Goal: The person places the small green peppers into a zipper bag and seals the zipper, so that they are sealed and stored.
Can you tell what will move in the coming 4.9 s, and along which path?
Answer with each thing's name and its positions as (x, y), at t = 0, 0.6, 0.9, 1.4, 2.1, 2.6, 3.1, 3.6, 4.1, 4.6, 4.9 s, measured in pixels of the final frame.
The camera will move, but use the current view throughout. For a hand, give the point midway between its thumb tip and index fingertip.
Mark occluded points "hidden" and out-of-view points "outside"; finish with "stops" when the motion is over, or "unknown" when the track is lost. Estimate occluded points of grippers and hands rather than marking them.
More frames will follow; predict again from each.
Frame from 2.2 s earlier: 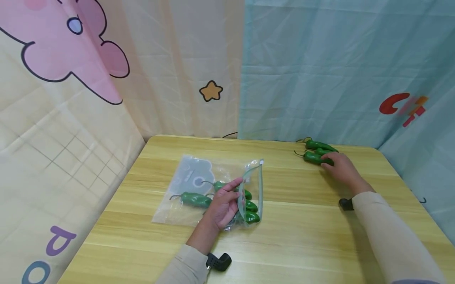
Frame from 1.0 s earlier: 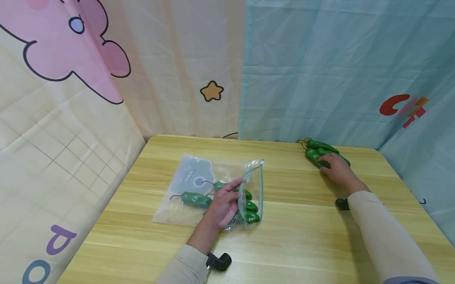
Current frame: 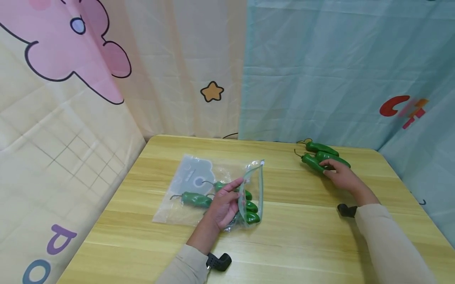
small green pepper: (314, 164) (305, 171) (301, 172) (297, 177) (295, 190) (290, 202) (283, 208) (277, 209) (272, 207) (265, 206) (261, 205)
right hand: (322, 168) (313, 174) (309, 175) (305, 179) (304, 192) (298, 204) (291, 210) (284, 211) (278, 210) (271, 209) (267, 208)

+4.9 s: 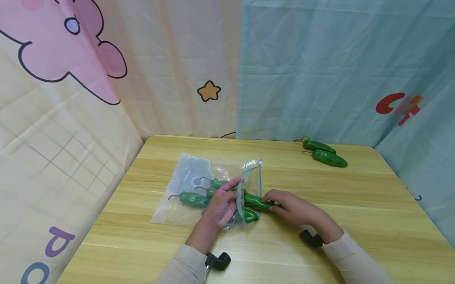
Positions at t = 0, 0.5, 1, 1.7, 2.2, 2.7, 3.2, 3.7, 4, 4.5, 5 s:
small green pepper: (259, 204) (252, 204) (249, 203) (249, 203) (253, 205) (248, 204) (246, 204) (242, 202) stops
right hand: (265, 207) (256, 208) (251, 206) (253, 207) (262, 208) (256, 207) (253, 208) (249, 206) (248, 205) (261, 188) (287, 169)

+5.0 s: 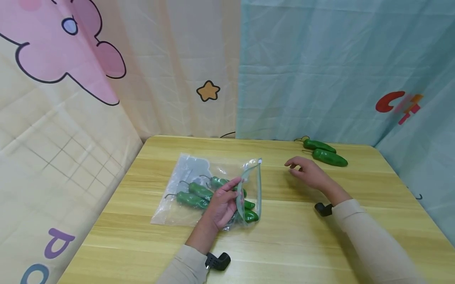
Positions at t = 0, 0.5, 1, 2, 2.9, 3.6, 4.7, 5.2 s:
small green pepper: (329, 157) (329, 157) (326, 157) (324, 160) (317, 163) (305, 173) (293, 194) (286, 207)
right hand: (287, 168) (312, 156) (327, 155) (328, 160) (321, 165) (309, 176) (297, 197) (290, 208)

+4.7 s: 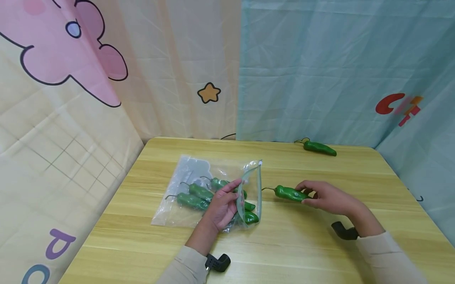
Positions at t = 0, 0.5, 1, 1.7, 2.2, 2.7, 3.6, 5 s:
small green pepper: (292, 195) (286, 208) (283, 212) (272, 212) (267, 210) (261, 209) (251, 206) (248, 206)
right hand: (297, 198) (291, 210) (288, 213) (276, 215) (270, 212) (263, 211) (251, 208) (252, 209)

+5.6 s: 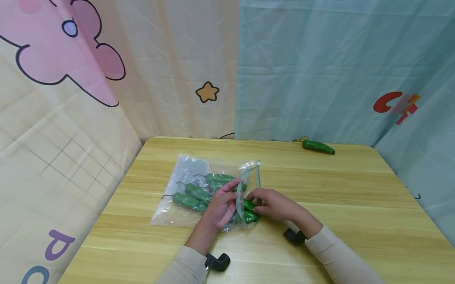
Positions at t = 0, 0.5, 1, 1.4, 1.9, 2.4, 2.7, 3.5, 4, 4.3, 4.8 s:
right hand: (248, 207) (247, 206) (249, 206) (249, 206) (250, 206) (249, 207) (254, 201) (283, 167) (295, 158) (305, 151) (316, 149)

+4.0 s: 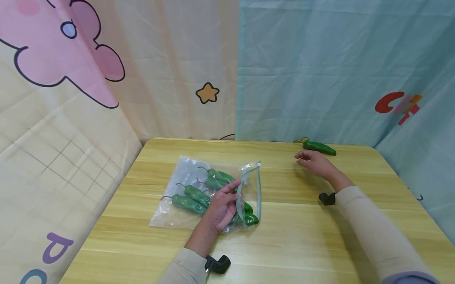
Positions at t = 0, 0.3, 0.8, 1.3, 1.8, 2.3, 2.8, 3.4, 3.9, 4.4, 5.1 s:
small green pepper: (319, 148) (319, 148) (318, 148) (318, 149) (317, 154) (313, 154) (310, 156) (307, 160) (303, 164) (298, 168) (288, 183)
right hand: (296, 159) (305, 152) (317, 150) (320, 149) (318, 152) (317, 154) (314, 155) (312, 160) (307, 166) (302, 170) (293, 189)

